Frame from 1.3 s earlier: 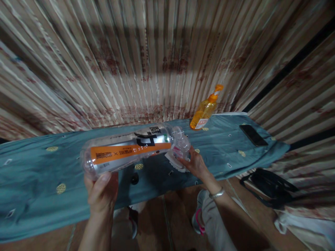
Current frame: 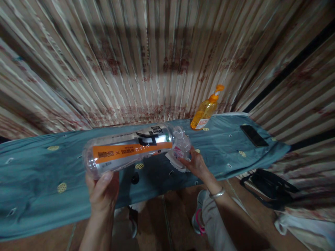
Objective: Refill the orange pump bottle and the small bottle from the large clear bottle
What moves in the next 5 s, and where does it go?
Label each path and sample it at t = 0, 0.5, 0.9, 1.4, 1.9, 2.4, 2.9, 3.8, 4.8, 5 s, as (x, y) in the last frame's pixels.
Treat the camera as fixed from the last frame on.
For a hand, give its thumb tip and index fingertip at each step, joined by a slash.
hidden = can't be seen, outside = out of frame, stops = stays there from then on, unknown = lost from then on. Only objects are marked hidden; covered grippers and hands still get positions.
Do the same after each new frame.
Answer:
left hand: (114, 166)/(107, 151) (115, 166)/(107, 150) (114, 166)/(106, 149) (115, 164)/(107, 146) (116, 163)/(104, 143) stops

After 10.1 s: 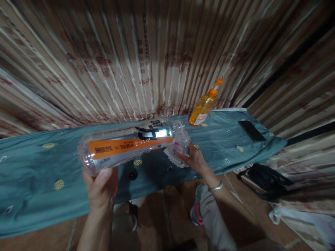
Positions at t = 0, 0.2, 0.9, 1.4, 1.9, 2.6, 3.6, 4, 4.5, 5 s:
left hand: (115, 159)/(103, 139) (116, 158)/(103, 137) (115, 157)/(100, 135) (114, 161)/(103, 142) (115, 161)/(99, 139) (113, 161)/(100, 140) (115, 160)/(101, 138) (113, 159)/(99, 138) (114, 158)/(99, 136) (115, 157)/(98, 135)

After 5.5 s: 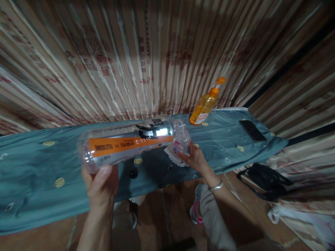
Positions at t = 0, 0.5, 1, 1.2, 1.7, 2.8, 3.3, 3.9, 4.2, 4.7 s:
left hand: (117, 156)/(94, 132) (118, 158)/(91, 129) (118, 159)/(89, 128) (117, 159)/(98, 132) (115, 159)/(97, 134) (114, 160)/(103, 140) (113, 159)/(101, 138) (113, 160)/(102, 142) (112, 160)/(103, 143) (111, 160)/(103, 145)

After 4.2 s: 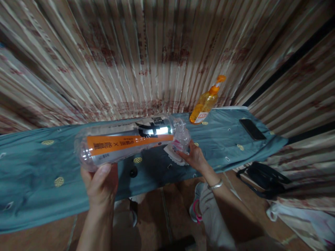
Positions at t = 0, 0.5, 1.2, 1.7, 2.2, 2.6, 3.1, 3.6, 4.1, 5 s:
large clear bottle with orange label: (128, 139) (128, 139) (128, 139) (128, 139) (128, 139) (129, 138) (130, 139) (131, 139) (133, 138) (135, 135)
left hand: (111, 159)/(102, 142) (110, 159)/(102, 143) (115, 159)/(101, 144) (112, 158)/(98, 137) (112, 156)/(90, 132) (114, 155)/(83, 127) (113, 156)/(94, 133) (112, 158)/(91, 132) (112, 160)/(101, 142) (113, 156)/(101, 146)

